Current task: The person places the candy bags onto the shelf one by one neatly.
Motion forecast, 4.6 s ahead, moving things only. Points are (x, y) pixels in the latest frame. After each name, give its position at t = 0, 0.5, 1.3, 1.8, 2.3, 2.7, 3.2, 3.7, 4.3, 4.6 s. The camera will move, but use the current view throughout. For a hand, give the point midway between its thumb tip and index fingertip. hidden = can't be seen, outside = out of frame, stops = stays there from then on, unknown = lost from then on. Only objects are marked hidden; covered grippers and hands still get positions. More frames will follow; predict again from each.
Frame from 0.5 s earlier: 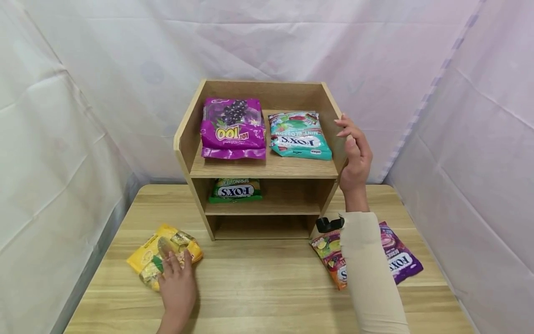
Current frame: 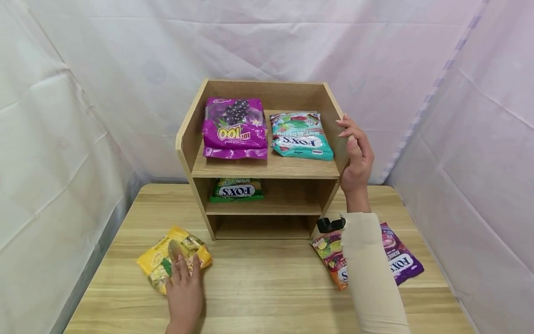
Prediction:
yellow Lot 100 mango candy bag: (174, 260) (180, 263) (181, 265) (183, 267) (192, 276) (203, 281) (218, 283) (231, 282) (245, 280) (250, 280)
left hand: (194, 267) (204, 272) (192, 244) (193, 248) (205, 257) (217, 263) (236, 268) (249, 268) (264, 270) (271, 271)

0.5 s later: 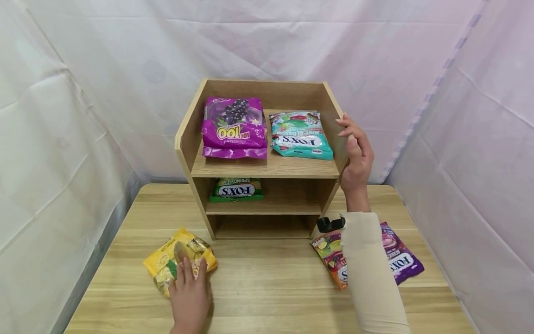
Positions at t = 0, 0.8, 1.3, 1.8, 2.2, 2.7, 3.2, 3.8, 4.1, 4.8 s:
yellow Lot 100 mango candy bag: (180, 263) (181, 265) (183, 267) (192, 276) (203, 281) (218, 283) (231, 282) (245, 280) (250, 280) (262, 278)
left hand: (203, 272) (192, 244) (193, 248) (204, 257) (217, 263) (236, 268) (249, 268) (264, 270) (270, 270) (282, 271)

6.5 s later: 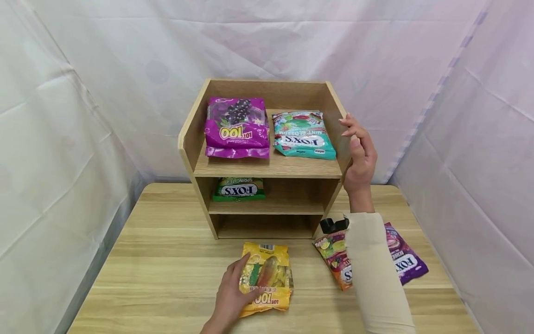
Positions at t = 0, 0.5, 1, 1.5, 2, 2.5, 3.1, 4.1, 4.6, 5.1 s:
yellow Lot 100 mango candy bag: (266, 277) (266, 276) (265, 274) (265, 273) (266, 272) (268, 269) (273, 258) (288, 229) (292, 219) (295, 208)
left hand: (256, 272) (255, 272) (254, 270) (252, 269) (253, 271) (255, 269) (257, 260) (273, 229) (278, 216) (281, 201)

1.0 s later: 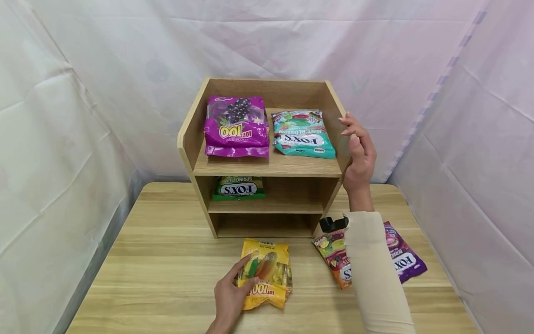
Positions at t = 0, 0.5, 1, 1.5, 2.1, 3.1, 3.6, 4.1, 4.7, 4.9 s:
yellow Lot 100 mango candy bag: (264, 273) (265, 272) (266, 271) (268, 268) (272, 257) (287, 228) (291, 218) (294, 207) (298, 201) (299, 198)
left hand: (254, 269) (252, 268) (253, 270) (254, 268) (257, 259) (272, 228) (278, 215) (281, 200) (285, 191) (284, 188)

